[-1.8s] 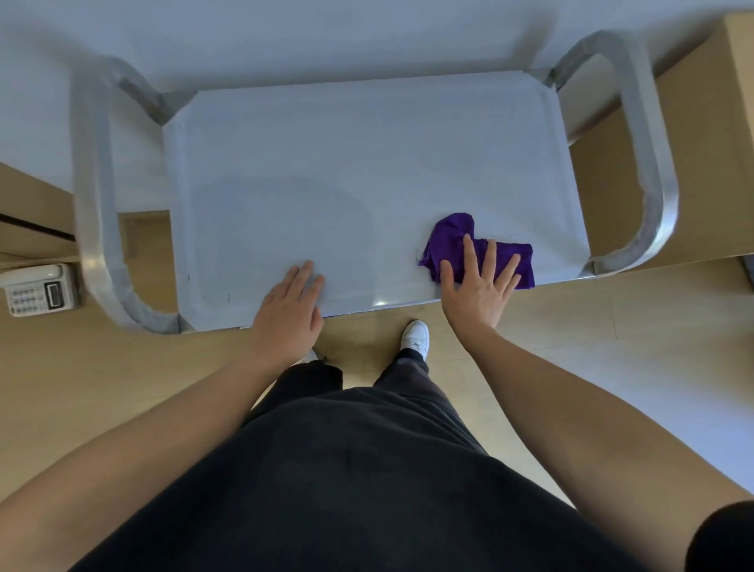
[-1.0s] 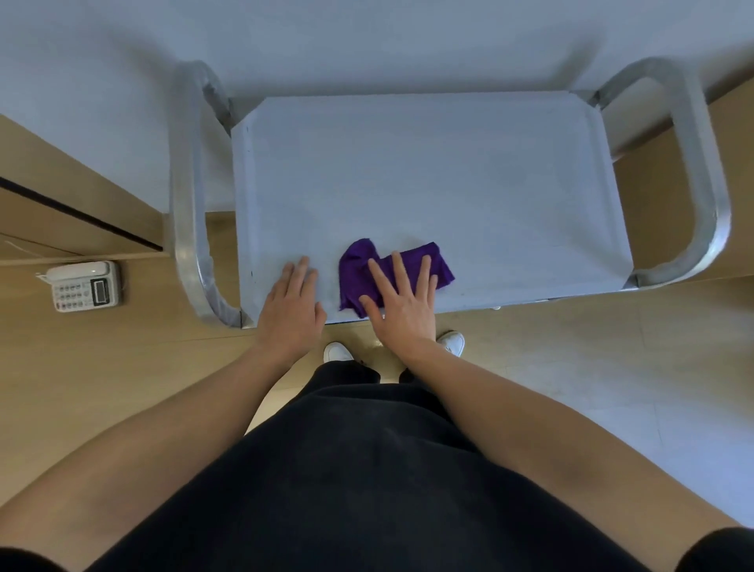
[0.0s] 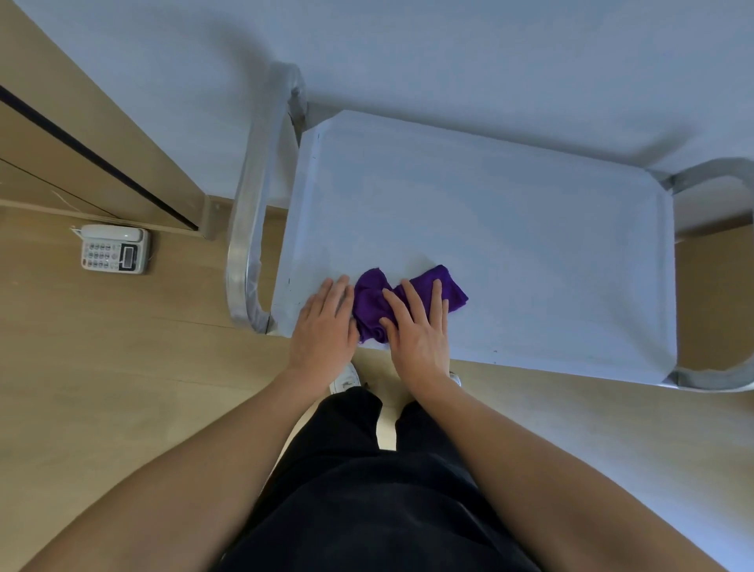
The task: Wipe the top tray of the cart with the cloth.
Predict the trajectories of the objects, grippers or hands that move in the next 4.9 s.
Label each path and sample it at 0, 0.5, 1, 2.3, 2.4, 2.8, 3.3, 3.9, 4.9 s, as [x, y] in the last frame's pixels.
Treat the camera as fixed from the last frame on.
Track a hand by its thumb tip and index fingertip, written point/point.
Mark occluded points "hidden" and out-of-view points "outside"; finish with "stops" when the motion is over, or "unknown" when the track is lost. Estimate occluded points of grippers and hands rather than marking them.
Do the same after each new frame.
purple cloth: [404, 301] [386, 226] [365, 171] [488, 151] [515, 157] [613, 185] [556, 196] [520, 278] [456, 378]
left hand: [351, 321]/[347, 289] [335, 254]/[330, 229] [335, 255]/[330, 225] [461, 274]/[463, 247] [480, 276]/[480, 251] [526, 281]/[513, 256] [460, 283]/[464, 260] [410, 333]/[410, 303] [447, 397]/[438, 392]
right hand: [388, 317]/[391, 293] [372, 241]/[374, 219] [351, 184]/[352, 165] [479, 160]/[476, 143] [507, 165]/[504, 148] [601, 191]/[604, 175] [533, 204]/[539, 184] [502, 291]/[508, 273] [468, 397]/[467, 368]

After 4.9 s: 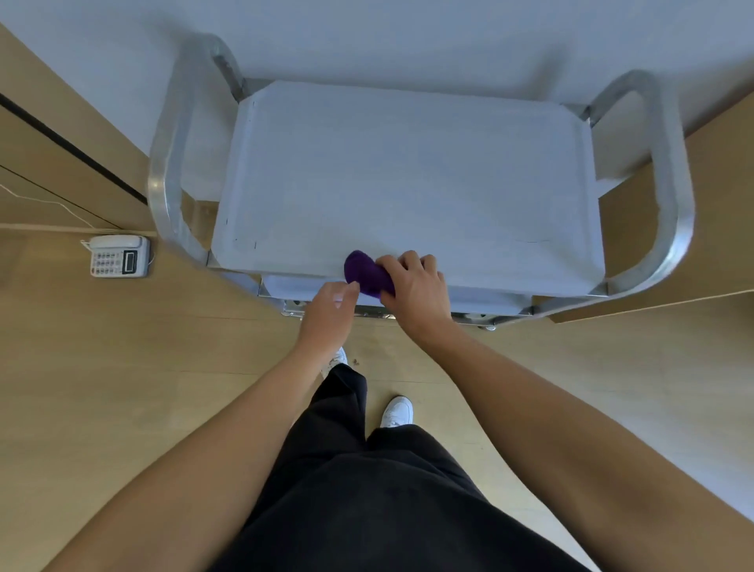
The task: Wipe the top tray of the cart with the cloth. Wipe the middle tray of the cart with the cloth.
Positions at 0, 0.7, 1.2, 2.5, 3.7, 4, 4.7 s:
purple cloth: [372, 275] [382, 364] [350, 368] [296, 404] [317, 274] [309, 271] [319, 257]
left hand: [356, 283]/[357, 289] [356, 338]/[356, 334] [315, 340]/[303, 341] [282, 383]/[299, 370] [287, 282]/[289, 279] [288, 279]/[289, 278] [279, 285]/[279, 292]
right hand: [385, 291]/[382, 265] [370, 379]/[397, 367] [347, 363]/[362, 356] [296, 398]/[313, 391] [311, 271]/[323, 270] [308, 267]/[305, 249] [309, 259]/[303, 244]

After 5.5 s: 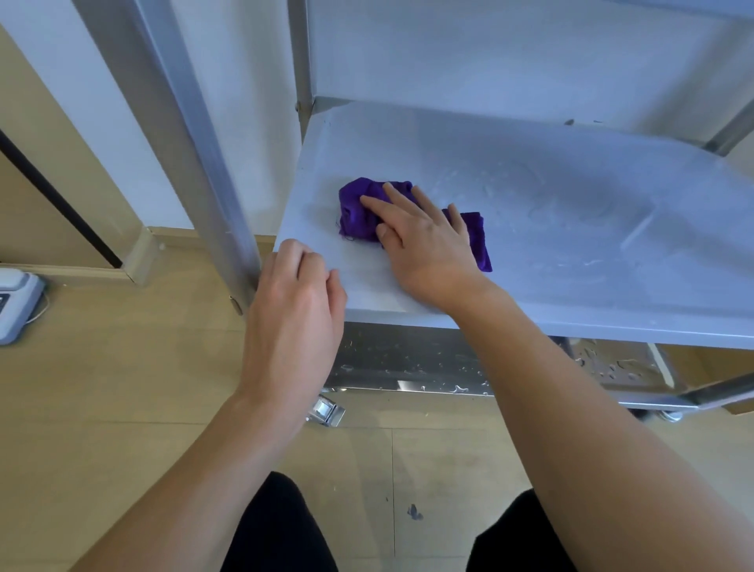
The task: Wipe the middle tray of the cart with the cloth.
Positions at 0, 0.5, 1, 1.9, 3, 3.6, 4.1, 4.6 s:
purple cloth: [403, 217] [406, 218] [405, 216] [391, 237] [484, 235] [394, 170] [390, 183] [384, 118]
left hand: [325, 271]/[322, 288] [335, 269]/[320, 291] [327, 287]/[323, 302] [334, 285]/[325, 306] [405, 257]/[397, 264] [355, 245]/[352, 251] [354, 233]/[352, 236] [358, 236]/[356, 231]
right hand: [386, 219]/[365, 193] [388, 221]/[366, 193] [390, 218]/[366, 192] [372, 250]/[350, 224] [467, 240]/[449, 211] [380, 171]/[360, 152] [379, 188]/[355, 167] [374, 114]/[357, 101]

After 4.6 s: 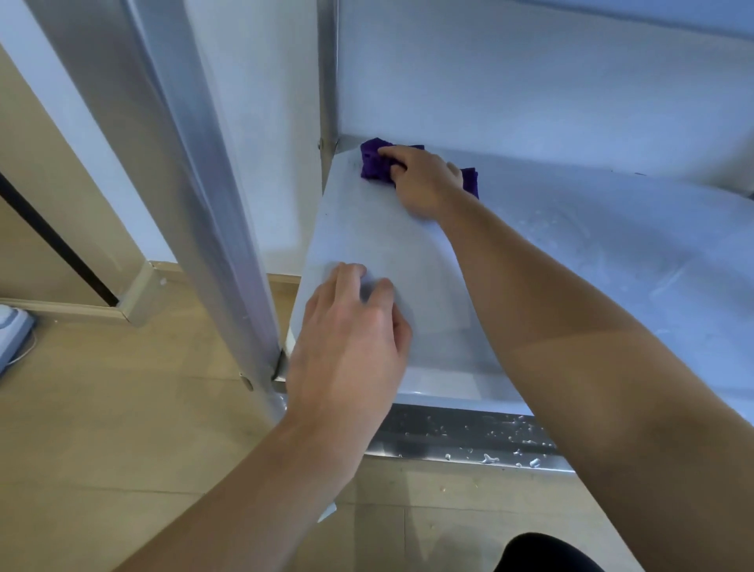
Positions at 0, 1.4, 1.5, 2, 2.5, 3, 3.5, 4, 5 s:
purple cloth: [410, 167] [406, 211] [419, 247] [415, 228] [483, 267] [503, 262] [476, 178] [501, 246] [507, 252]
left hand: [383, 313]/[380, 303] [381, 310]/[376, 312] [383, 315]/[377, 308] [400, 316]/[376, 287] [393, 323]/[402, 288] [456, 319]/[456, 288] [465, 315]/[460, 291] [467, 321]/[464, 300] [473, 327]/[470, 305]
right hand: [400, 163]/[381, 149] [392, 223]/[370, 199] [404, 261]/[381, 230] [401, 232]/[383, 207] [470, 276]/[447, 245] [490, 271]/[469, 239] [472, 187]/[458, 168] [497, 251]/[477, 224] [501, 256]/[479, 227]

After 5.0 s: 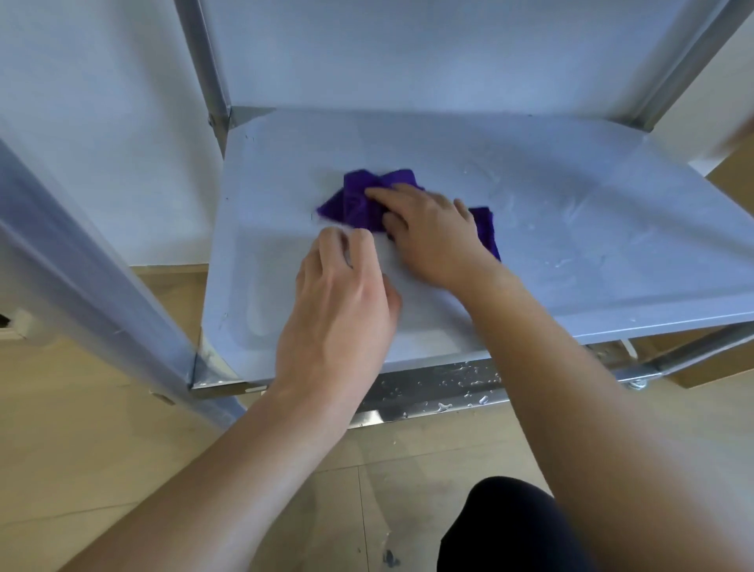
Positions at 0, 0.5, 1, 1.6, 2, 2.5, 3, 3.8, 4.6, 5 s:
purple cloth: [398, 206] [394, 219] [402, 248] [367, 264] [409, 256] [502, 264] [506, 237] [479, 201] [462, 127] [440, 171]
left hand: [364, 285]/[357, 264] [359, 276]/[341, 256] [292, 301]/[267, 284] [313, 311]/[266, 264] [390, 311]/[349, 265] [481, 308]/[447, 274] [467, 288]/[429, 256] [466, 286]/[431, 266] [465, 283]/[429, 256] [461, 281]/[430, 267]
right hand: [391, 211]/[370, 184] [389, 232]/[361, 207] [397, 260]/[368, 233] [353, 276]/[321, 248] [400, 267]/[368, 240] [494, 279]/[463, 247] [498, 243]/[471, 217] [471, 213]/[449, 186] [458, 131]/[445, 113] [434, 181]/[412, 159]

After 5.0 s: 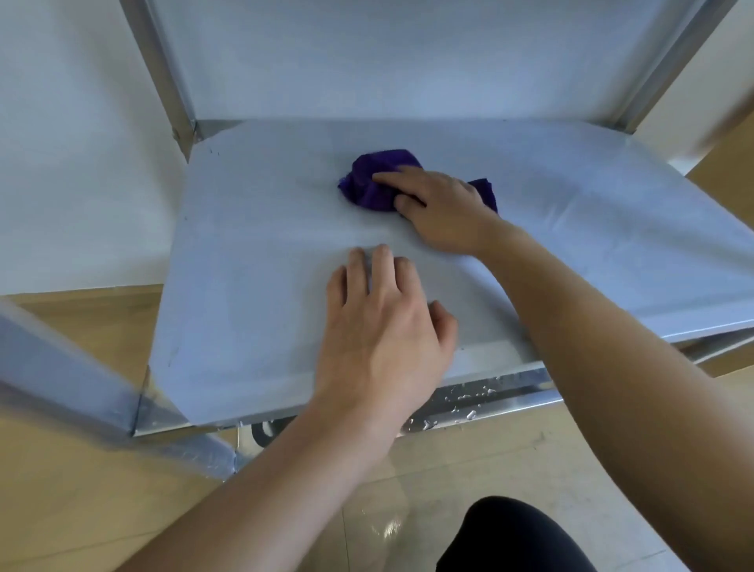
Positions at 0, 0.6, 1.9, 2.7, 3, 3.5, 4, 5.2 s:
purple cloth: [405, 184] [358, 149] [557, 266] [562, 233] [565, 254] [599, 262] [718, 225] [692, 250]
left hand: [424, 304]/[393, 288] [423, 303]/[389, 281] [511, 279]/[498, 265] [518, 285]/[504, 276] [526, 281]/[509, 282] [561, 288]/[562, 262] [567, 303]/[565, 297] [573, 307]/[568, 302]
right hand: [398, 194]/[376, 172] [354, 155]/[334, 138] [549, 277]/[525, 250] [556, 243]/[536, 211] [558, 260]/[535, 228] [584, 272]/[566, 262] [723, 233]/[703, 208] [690, 263]/[667, 230]

